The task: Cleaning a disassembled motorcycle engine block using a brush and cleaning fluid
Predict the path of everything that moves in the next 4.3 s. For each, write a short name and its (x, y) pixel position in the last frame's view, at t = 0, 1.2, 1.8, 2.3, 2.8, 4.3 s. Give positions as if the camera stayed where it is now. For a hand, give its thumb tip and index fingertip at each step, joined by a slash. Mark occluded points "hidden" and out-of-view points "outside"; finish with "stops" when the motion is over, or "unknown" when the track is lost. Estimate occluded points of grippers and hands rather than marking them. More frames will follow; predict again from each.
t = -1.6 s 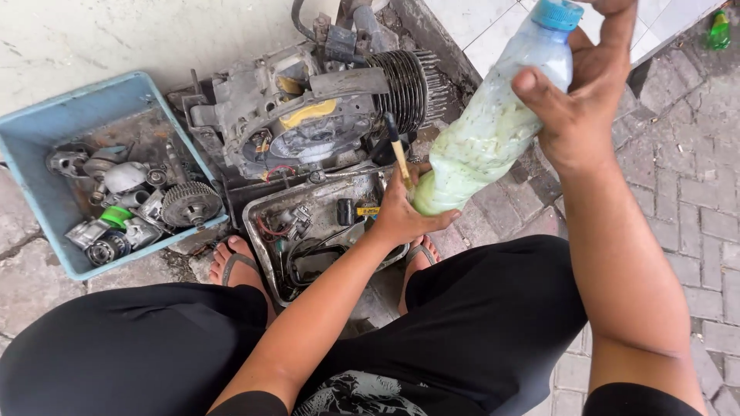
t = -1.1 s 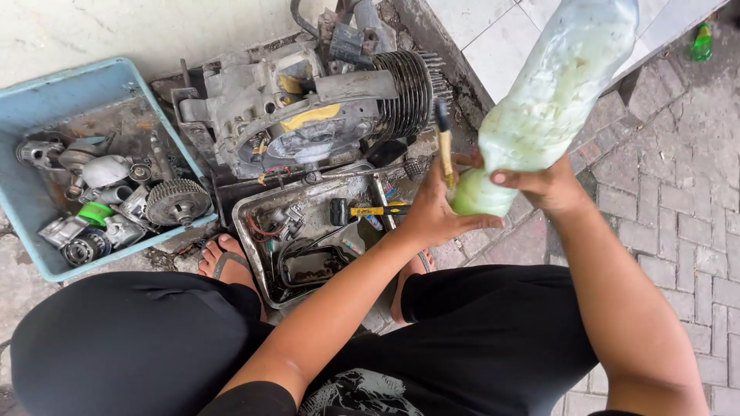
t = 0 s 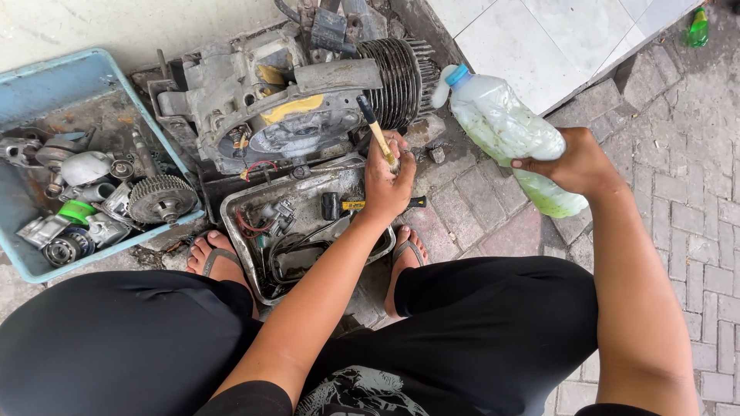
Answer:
plastic bottle of green cleaning fluid with blue cap: (512, 136) (502, 104) (514, 135) (513, 155) (512, 133) (480, 113)
wooden paintbrush with black handle tip: (377, 132) (356, 127) (353, 124) (363, 126) (399, 130) (462, 7)
left hand: (407, 153)/(399, 153) (387, 151)/(380, 150) (385, 146)/(375, 147) (394, 146)/(386, 148) (414, 137)/(411, 138) (449, 43)/(427, 28)
right hand: (517, 166)/(528, 155) (508, 126)/(544, 129) (524, 161)/(536, 142) (523, 180)/(531, 151) (526, 159)/(537, 143) (503, 132)/(497, 113)

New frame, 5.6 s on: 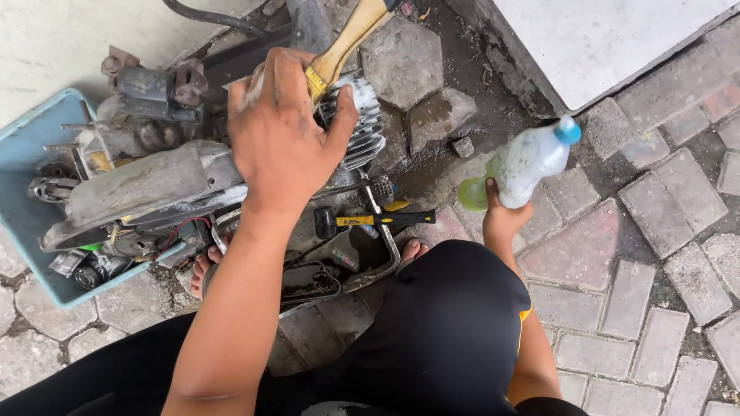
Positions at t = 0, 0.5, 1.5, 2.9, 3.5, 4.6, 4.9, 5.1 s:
plastic bottle of green cleaning fluid with blue cap: (523, 164) (510, 172) (501, 206) stops
wooden paintbrush with black handle tip: (347, 40) (341, 44) (356, 61) (423, 52) (420, 24) (407, 37) (409, 35) (407, 27)
left hand: (342, 87)/(306, 74) (336, 91)/(300, 76) (339, 96)/(298, 75) (340, 92)/(319, 72) (341, 92)/(322, 72) (350, 107)/(323, 64) (371, 122)/(348, 77) (383, 144)/(344, 99)
right hand: (490, 179)/(510, 174) (480, 188)/(507, 177) (557, 201)/(580, 198) (391, 58)/(390, 74) (398, 24)/(391, 43) (379, 33)/(376, 54) (387, 21)/(387, 55) (387, 23)/(389, 56)

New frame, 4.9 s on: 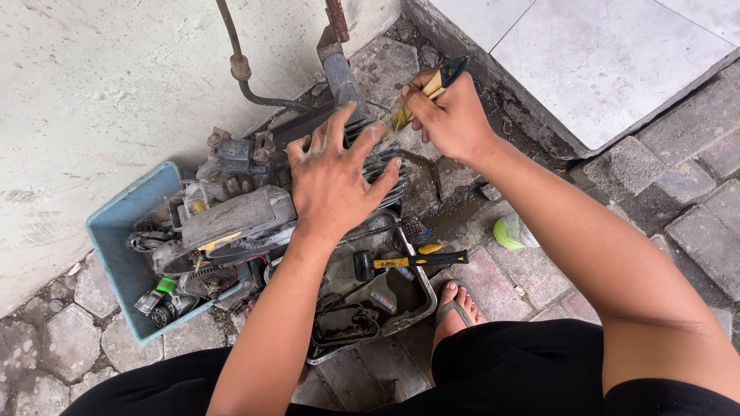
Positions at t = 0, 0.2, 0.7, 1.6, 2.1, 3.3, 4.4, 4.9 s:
wooden paintbrush with black handle tip: (424, 97) (422, 92) (429, 93) (439, 97) (436, 82) (463, 145) (469, 166) (473, 165)
left hand: (397, 162)/(379, 131) (408, 179)/(377, 147) (405, 176)/(374, 149) (403, 174)/(375, 144) (402, 171)/(374, 147) (403, 190)/(374, 151) (418, 176)/(384, 141) (415, 177)/(384, 142)
right hand: (406, 89)/(408, 113) (406, 90)/(410, 113) (407, 93)/(404, 104) (418, 92)/(414, 101) (417, 69)/(410, 88) (455, 138)/(449, 140) (455, 148)/(437, 155) (460, 152)/(443, 157)

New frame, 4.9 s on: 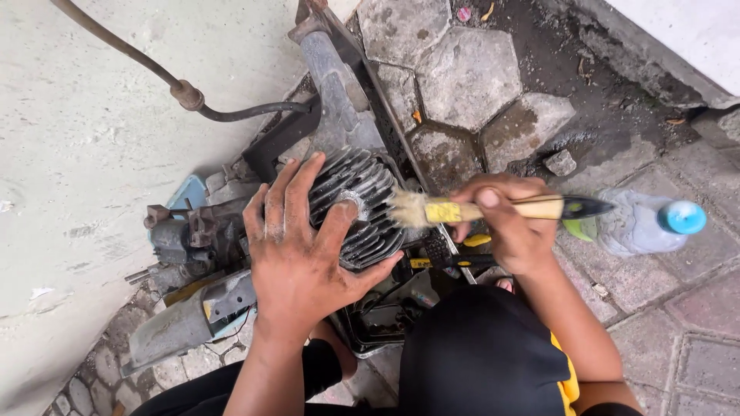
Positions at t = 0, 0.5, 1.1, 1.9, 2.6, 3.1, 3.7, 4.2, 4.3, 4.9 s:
wooden paintbrush with black handle tip: (497, 209) (500, 249) (460, 296) (480, 208) (481, 181) (487, 142) (445, 137) (450, 154) (444, 157) (470, 203)
left hand: (403, 245)/(349, 208) (407, 261)/(349, 215) (375, 262)/(347, 223) (399, 267)/(347, 220) (398, 259)/(347, 219) (399, 259)/(346, 219) (400, 259)/(347, 225) stops
right hand: (474, 192)/(452, 196) (466, 234)/(443, 233) (426, 297)/(405, 280) (451, 197)/(430, 202) (465, 170)/(446, 174) (471, 125)/(449, 145) (439, 116)/(417, 131) (430, 143)/(410, 150) (430, 139)/(411, 150) (451, 189)/(424, 185)

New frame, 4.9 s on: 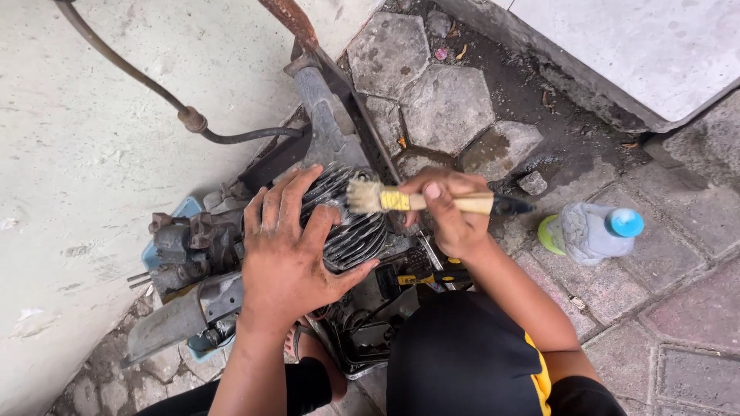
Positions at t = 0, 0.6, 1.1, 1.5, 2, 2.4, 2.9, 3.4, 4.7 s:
wooden paintbrush with black handle tip: (439, 201) (437, 222) (428, 214) (428, 220) (439, 212) (442, 204) (441, 200) (441, 186) (451, 167)
right hand: (422, 188)/(400, 187) (422, 214)/(414, 221) (411, 201)/(394, 206) (412, 215)/(416, 215) (421, 198)/(407, 208) (423, 193)/(406, 198) (435, 188)/(414, 197) (431, 178)/(414, 189) (446, 149)/(429, 166)

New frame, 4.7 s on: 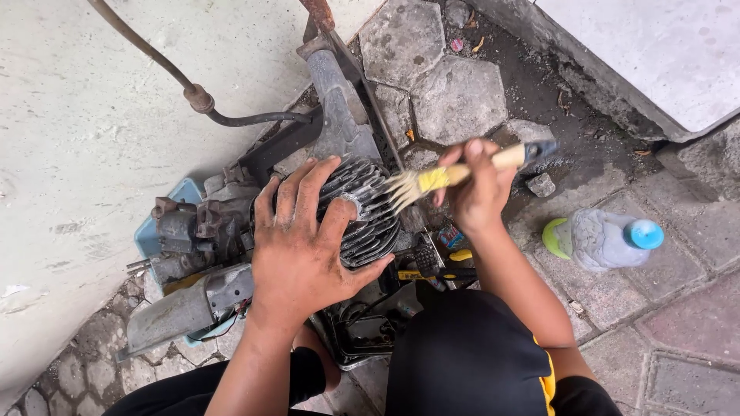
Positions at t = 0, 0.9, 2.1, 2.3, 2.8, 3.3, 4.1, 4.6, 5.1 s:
wooden paintbrush with black handle tip: (469, 169) (407, 226) (315, 347) (318, 372) (343, 320) (369, 333) (364, 328) (355, 332) (335, 346)
left hand: (396, 248)/(345, 217) (364, 262)/(336, 214) (284, 341)/(291, 307) (260, 355)/(272, 321) (275, 353)/(287, 316) (300, 316)/(312, 289) (299, 321)/(307, 291) (291, 321)/(297, 295) (292, 321)/(298, 293)
right hand: (467, 151)/(446, 166) (375, 220)/(370, 222) (296, 348)/(301, 331) (310, 377)/(310, 361) (320, 315)/(319, 304) (349, 320)/(352, 311) (351, 329)/(357, 319) (339, 313)/(346, 310) (311, 328)/(325, 322)

